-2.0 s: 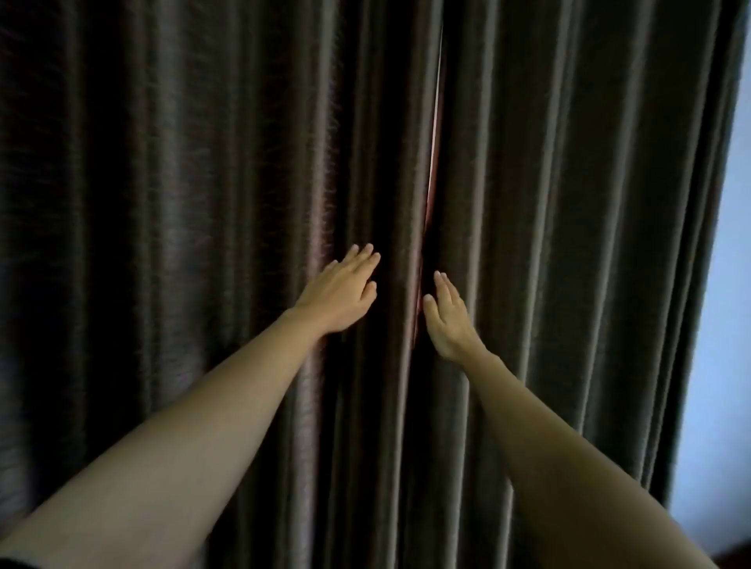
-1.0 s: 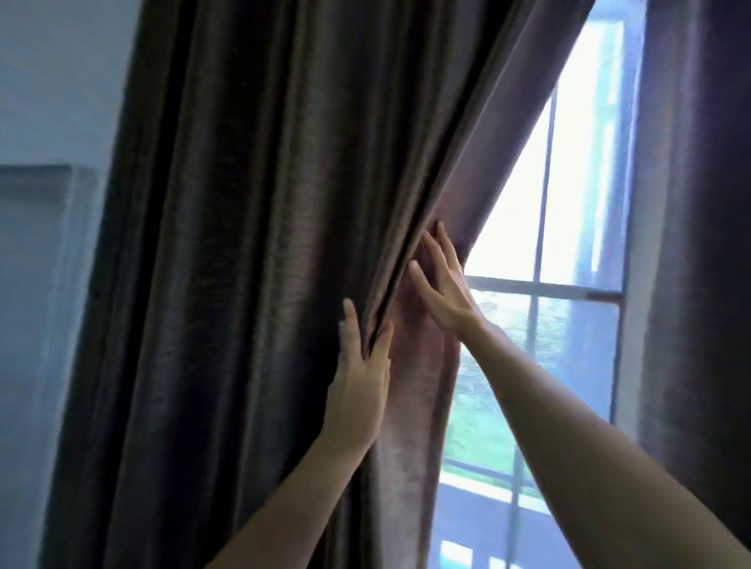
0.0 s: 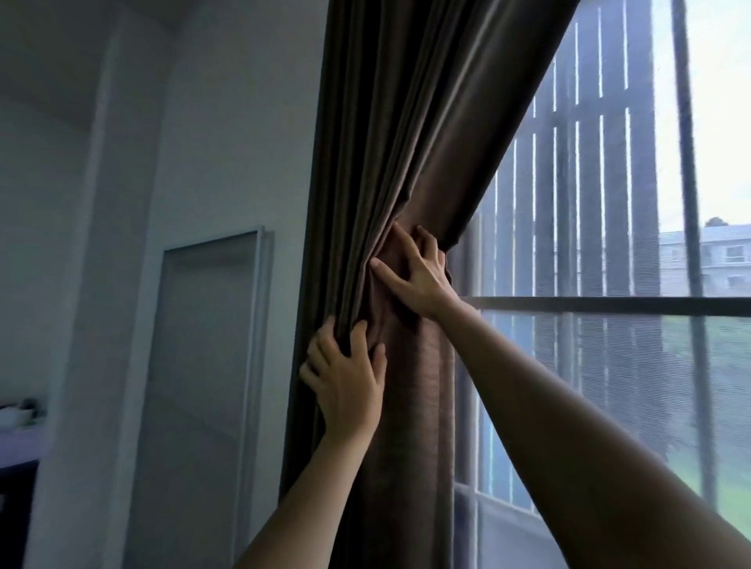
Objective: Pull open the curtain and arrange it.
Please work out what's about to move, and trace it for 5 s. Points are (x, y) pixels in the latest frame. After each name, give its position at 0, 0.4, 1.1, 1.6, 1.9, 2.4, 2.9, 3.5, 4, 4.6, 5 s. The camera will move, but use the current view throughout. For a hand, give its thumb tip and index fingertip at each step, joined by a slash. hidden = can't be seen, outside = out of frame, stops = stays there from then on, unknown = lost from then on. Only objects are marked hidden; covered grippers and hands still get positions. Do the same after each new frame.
brown curtain panel: (381, 270) (378, 302) (340, 287) (386, 358) (411, 437) outside hidden hidden hidden hidden hidden
left hand: (377, 351)/(355, 326) (358, 339)/(311, 308) (309, 349)/(296, 348) (374, 401)/(315, 360) (436, 457)/(396, 406) outside unknown
right hand: (374, 260)/(393, 219) (351, 259)/(389, 205) (319, 256)/(334, 233) (399, 356)/(396, 320) (511, 508)/(509, 439) unknown

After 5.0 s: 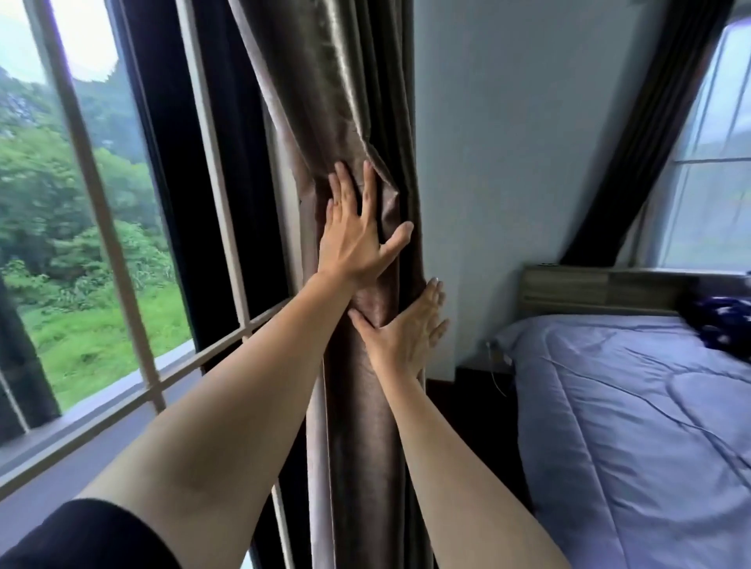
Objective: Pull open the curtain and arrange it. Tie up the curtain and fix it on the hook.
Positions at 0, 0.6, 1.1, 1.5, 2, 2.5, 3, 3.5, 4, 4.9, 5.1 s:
brown curtain panel: (375, 282) (403, 240) (413, 252) (414, 279) (416, 324) (375, 339) (325, 385) (428, 347) (390, 358) (415, 370) (406, 362)
left hand: (409, 222)/(361, 164) (422, 214)/(392, 182) (414, 248)/(372, 222) (404, 297)/(362, 279) (306, 289)/(243, 249) (285, 430)/(269, 382) (337, 519)/(363, 493) (337, 329)/(302, 310) (377, 429)/(408, 400) (352, 381)/(346, 385) (352, 403)/(375, 400)
right hand: (351, 306)/(439, 282) (390, 261)/(434, 237) (423, 302)/(409, 261) (434, 308)/(405, 284) (398, 245)/(377, 194) (376, 321)/(359, 266) (388, 437)/(354, 417) (391, 349)/(369, 323) (424, 528)/(376, 502) (383, 426)/(355, 392) (394, 474)/(356, 431)

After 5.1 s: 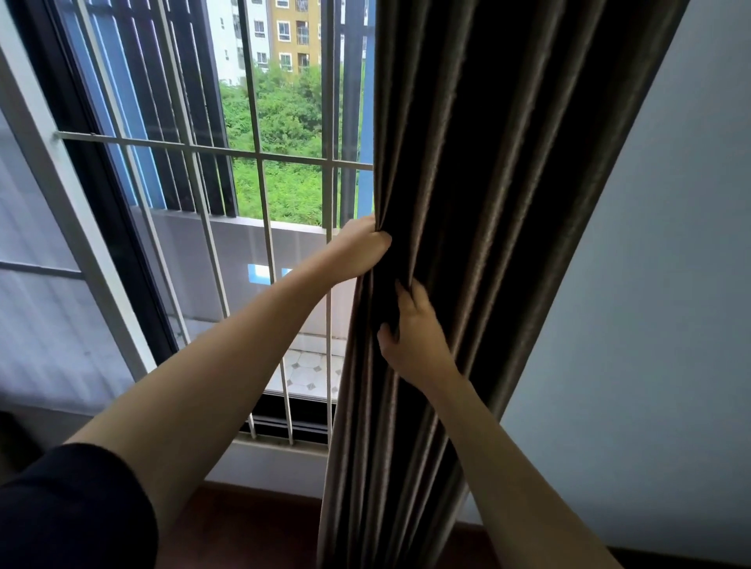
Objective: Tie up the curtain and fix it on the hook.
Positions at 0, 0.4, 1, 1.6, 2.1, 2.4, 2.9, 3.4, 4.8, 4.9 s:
brown curtain panel: (464, 270) (488, 266) (489, 279) (499, 267) (487, 275) (495, 271) (513, 276) (498, 282) (456, 258) (456, 259)
left hand: (380, 240)/(382, 245) (416, 271)/(413, 272) (411, 266)/(428, 273) (471, 272)/(454, 259) (431, 262)/(442, 261) (437, 258)/(446, 251) (484, 276)/(467, 262) (455, 271)/(456, 235) (427, 289)/(440, 279) (426, 291)/(435, 284)
right hand: (383, 327)/(395, 283) (378, 383)/(383, 332) (449, 291)/(468, 252) (408, 382)/(402, 360) (465, 301)/(478, 266) (423, 374)/(421, 340) (427, 394)/(410, 388) (519, 311)/(528, 264) (495, 266)/(465, 260) (505, 259)/(468, 254)

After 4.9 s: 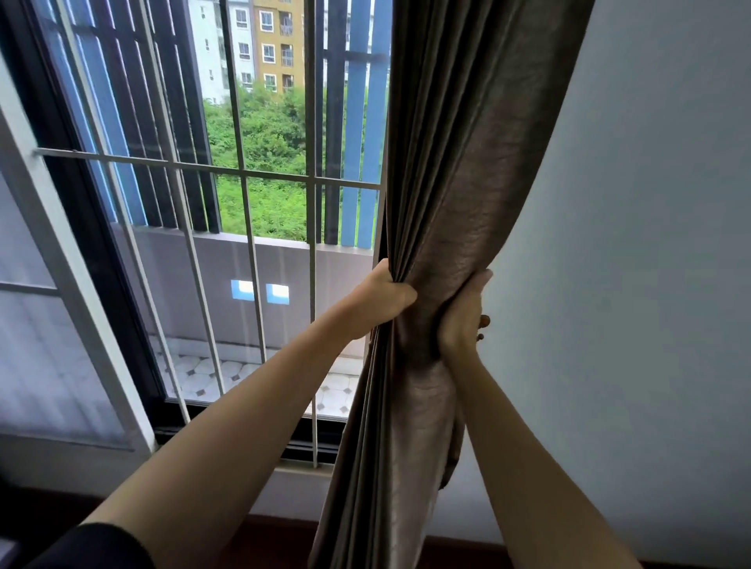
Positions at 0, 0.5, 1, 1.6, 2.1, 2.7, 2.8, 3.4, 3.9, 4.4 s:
brown curtain panel: (434, 270) (437, 274) (450, 276) (467, 283) (490, 306) (585, 312) (589, 305) (494, 302) (432, 298) (441, 294)
brown fabric tieback strap: (454, 440) (454, 440) (454, 440) (454, 440) (455, 426) (456, 418) (455, 419) (382, 359) (357, 382) (453, 412)
left hand: (406, 300)/(414, 294) (410, 292)/(422, 294) (434, 282)/(419, 284) (454, 293)/(442, 296) (434, 261)/(449, 291) (465, 368)/(452, 360) (474, 369)/(460, 364) (411, 347)/(395, 350) (392, 359)/(373, 357) (456, 376)/(451, 386)
right hand: (480, 270)/(446, 265) (486, 256)/(448, 259) (395, 333)/(423, 302) (389, 333)/(420, 319) (452, 363)/(483, 334) (542, 357)/(551, 344) (545, 356)/(551, 344) (461, 343)/(466, 328) (404, 325)/(428, 304) (407, 305)/(431, 281)

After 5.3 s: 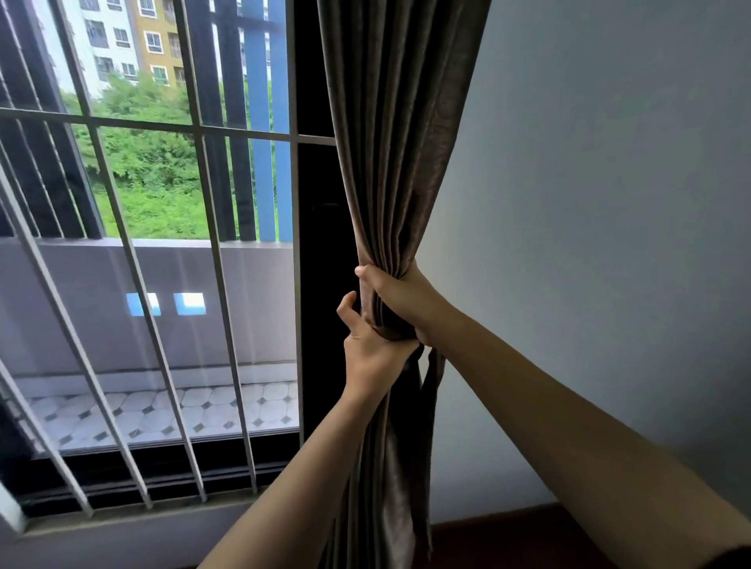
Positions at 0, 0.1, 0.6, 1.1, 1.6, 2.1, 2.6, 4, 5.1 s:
brown curtain panel: (387, 252) (383, 254) (383, 267) (384, 276) (387, 275) (387, 272) (394, 276) (386, 253) (380, 254)
brown fabric tieback strap: (431, 375) (427, 377) (435, 362) (423, 348) (414, 339) (388, 366) (387, 373) (372, 314) (373, 334)
left hand: (417, 329)/(362, 294) (414, 323)/(356, 293) (413, 321)/(365, 305) (409, 325)/(370, 312) (410, 343)/(376, 323) (373, 335)/(366, 294) (383, 333)/(374, 326) (355, 290)/(353, 287) (348, 296)/(352, 291)
right hand: (353, 269)/(373, 250) (341, 277)/(364, 265) (426, 314)/(414, 301) (413, 311)/(402, 297) (382, 289)/(385, 282) (397, 313)/(385, 315) (376, 344)/(372, 322) (366, 310)/(386, 279) (370, 321)/(416, 249)

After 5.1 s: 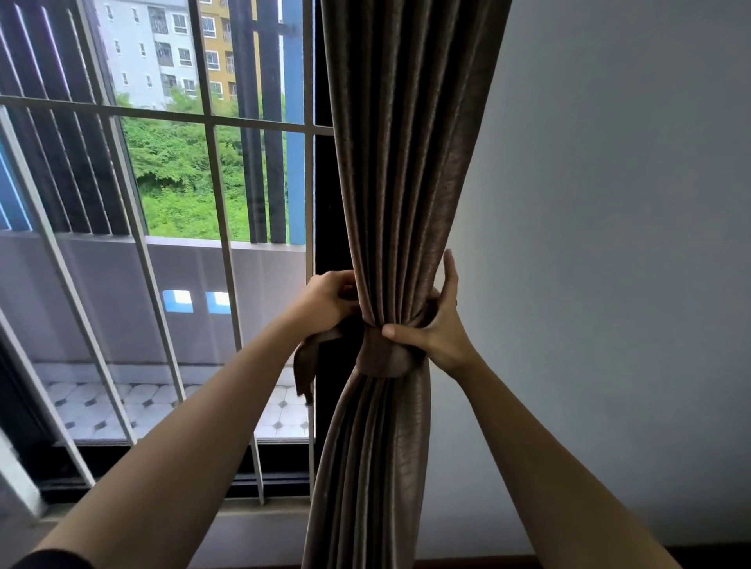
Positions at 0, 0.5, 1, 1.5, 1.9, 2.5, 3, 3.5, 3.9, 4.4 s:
brown fabric tieback strap: (378, 350) (376, 351) (374, 347) (373, 346) (387, 364) (418, 320) (421, 316) (425, 318) (423, 321) (414, 325)
left hand: (361, 303)/(366, 299) (348, 305)/(351, 305) (349, 324)/(332, 328) (369, 337)/(335, 341) (397, 324)/(378, 344) (418, 321)/(395, 329) (419, 307)/(397, 317) (417, 320)/(398, 331) (414, 321)/(397, 331) (404, 323)/(389, 336)
right hand: (381, 334)/(439, 254) (374, 347)/(390, 296) (367, 357)/(386, 308) (368, 346)/(397, 302) (421, 337)/(417, 323) (448, 322)/(432, 316) (453, 322)/(444, 322) (454, 321)/(448, 309) (446, 327)/(439, 311) (439, 336)/(438, 319)

